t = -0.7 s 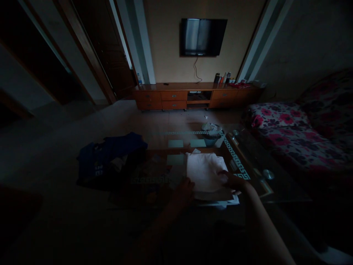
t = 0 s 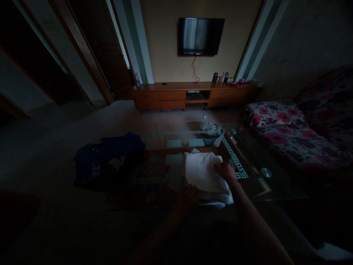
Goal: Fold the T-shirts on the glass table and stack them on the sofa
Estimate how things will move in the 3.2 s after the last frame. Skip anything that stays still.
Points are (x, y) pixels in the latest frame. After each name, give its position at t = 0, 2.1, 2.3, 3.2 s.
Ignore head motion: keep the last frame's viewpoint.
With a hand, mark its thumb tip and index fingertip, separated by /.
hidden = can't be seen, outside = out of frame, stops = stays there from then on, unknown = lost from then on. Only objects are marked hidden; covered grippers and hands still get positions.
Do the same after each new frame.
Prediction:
white T-shirt: (206, 177) (212, 182) (214, 187) (189, 187)
left hand: (197, 197)/(197, 196) (219, 214)/(221, 205) (203, 189)/(206, 183) (183, 178)/(185, 172)

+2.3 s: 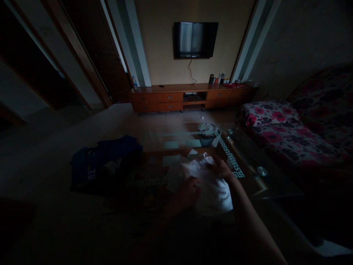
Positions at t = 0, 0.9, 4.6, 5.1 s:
white T-shirt: (210, 187) (184, 187) (186, 179) (187, 180)
left hand: (199, 190)/(202, 183) (178, 179)/(180, 173) (169, 170)/(169, 162) (169, 171)/(169, 162)
right hand: (206, 165)/(209, 162) (192, 187)/(189, 177) unknown

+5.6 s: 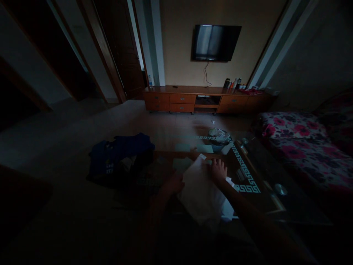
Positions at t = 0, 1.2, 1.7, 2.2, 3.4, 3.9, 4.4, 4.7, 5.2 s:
white T-shirt: (202, 193) (264, 194) (287, 194) hidden (287, 193) stops
blue marathon T-shirt: (116, 152) (116, 152) (116, 152) (116, 152) hidden (201, 179) (204, 178) (204, 179) (200, 188)
left hand: (184, 184)/(183, 180) (177, 186)/(176, 187) unknown
right hand: (209, 165)/(212, 161) (235, 188)/(238, 173) (258, 184)/(265, 174) unknown

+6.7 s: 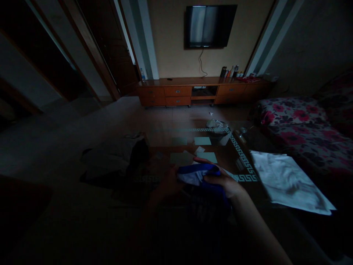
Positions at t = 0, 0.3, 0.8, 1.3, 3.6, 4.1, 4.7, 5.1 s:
blue marathon T-shirt: (204, 188) (202, 188) (201, 189) (192, 188) (217, 254) (197, 184) (193, 168) (192, 173)
left hand: (192, 184)/(192, 172) (185, 172)/(182, 166) (172, 177)/(176, 171) (161, 160)/(163, 161) outside/(14, 200) unknown
right hand: (204, 178)/(197, 160) (212, 161)/(214, 162) (219, 157)/(218, 161) (217, 185)/(212, 176) outside unknown

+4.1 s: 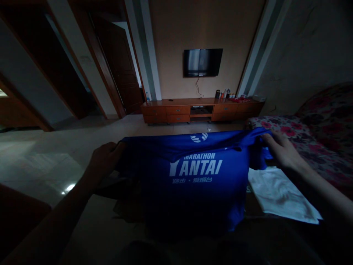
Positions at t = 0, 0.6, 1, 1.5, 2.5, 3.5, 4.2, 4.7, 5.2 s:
blue marathon T-shirt: (193, 188) (192, 179) (191, 185) (192, 186) (195, 179) stops

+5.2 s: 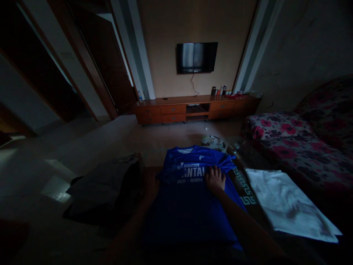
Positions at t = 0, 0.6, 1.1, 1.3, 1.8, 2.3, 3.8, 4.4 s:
blue marathon T-shirt: (192, 194) (193, 190) (191, 185) (190, 184) (190, 187) (189, 187) (195, 195) (195, 195)
left hand: (156, 180)/(156, 174) (157, 181)/(159, 174) (155, 181)/(158, 175) (152, 182)/(155, 173) (166, 188)/(166, 173) (164, 179)/(168, 173) (167, 182)/(166, 171) (167, 181)/(166, 171)
right hand: (208, 174)/(211, 168) (173, 158)/(175, 157) (170, 151)/(170, 153) (170, 153)/(170, 150) (169, 158)/(172, 151) (170, 156)/(170, 153) (232, 160)/(233, 160) (220, 163)/(213, 154)

